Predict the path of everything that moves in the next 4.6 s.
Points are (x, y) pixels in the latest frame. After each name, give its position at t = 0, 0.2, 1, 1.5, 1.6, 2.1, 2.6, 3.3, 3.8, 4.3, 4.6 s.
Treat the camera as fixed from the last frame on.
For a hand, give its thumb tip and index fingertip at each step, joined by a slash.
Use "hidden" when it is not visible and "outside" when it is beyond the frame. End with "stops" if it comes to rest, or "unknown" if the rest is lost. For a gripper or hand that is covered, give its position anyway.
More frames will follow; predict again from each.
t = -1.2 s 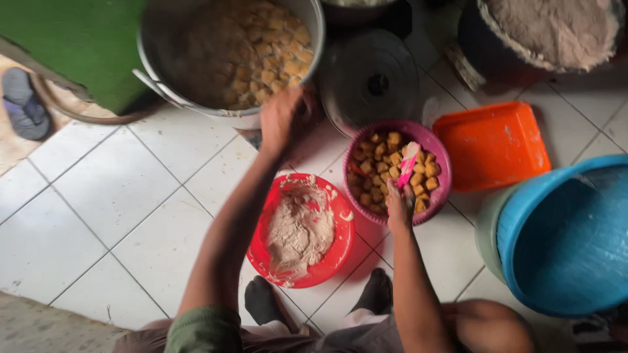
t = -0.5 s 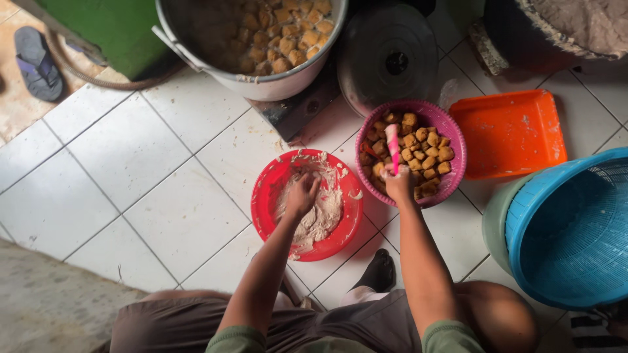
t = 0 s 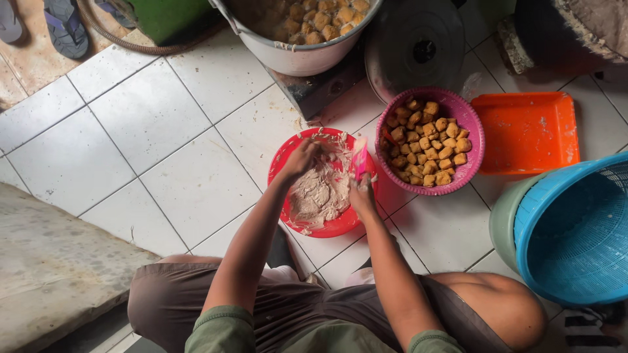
pink plastic spatula: (360, 160) (343, 182) (340, 160) (349, 139) (347, 142) (356, 142) (361, 130) (355, 134) (358, 134) (346, 132) (345, 147)
fried tofu cube: (316, 145) (290, 144) (318, 180) (336, 157) (333, 162) (331, 162) (340, 148) (340, 126) (321, 114) (326, 121) (328, 112)
left hand: (318, 138)/(325, 145) (294, 136)/(295, 140) (330, 178)/(328, 180) (336, 173)/(339, 149) (327, 166)/(338, 151) (336, 163)/(330, 156) (334, 144)/(338, 146) (337, 140)/(334, 117) (325, 123)/(323, 108) (333, 128)/(326, 113) (337, 123)/(331, 115)
right hand: (350, 178)/(355, 175) (340, 193)/(343, 186) (341, 175)/(342, 179) (332, 163)/(337, 157) (334, 165)/(336, 157) (336, 164)/(341, 161) (356, 150)/(353, 164) (369, 149)/(367, 133) (370, 152)/(371, 139) (363, 158)/(351, 144) (354, 168)/(339, 167)

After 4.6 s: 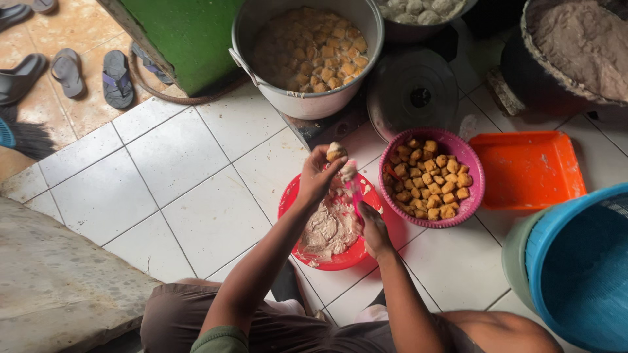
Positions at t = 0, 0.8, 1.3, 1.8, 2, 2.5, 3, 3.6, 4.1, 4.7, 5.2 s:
pink plastic spatula: (352, 184) (468, 178) (412, 182) (395, 176) (375, 193) (349, 208) (333, 203) (359, 179) (350, 186) (353, 195) (357, 205)
fried tofu cube: hidden hidden hidden (367, 195) (328, 189) (300, 197) (295, 204) (343, 199) (321, 177) (336, 185) (341, 195)
left hand: (343, 161)/(338, 155) (355, 161)/(353, 147) (355, 245)/(355, 238) (366, 195)/(372, 190) (333, 185)/(337, 186) (306, 194)/(299, 184) (300, 201)/(305, 205) (345, 204)/(340, 210) (329, 172)/(329, 177) (331, 187)/(335, 183) (333, 208)/(337, 192)
right hand: (361, 203)/(347, 203) (435, 180)/(437, 183) (413, 196)/(421, 193) (375, 198)/(374, 191) (366, 206)/(372, 205) (349, 212)/(348, 209) (335, 211)/(334, 211) (350, 201)/(349, 202) (364, 201)/(349, 210) (361, 211)/(360, 198) (365, 218)/(367, 201)

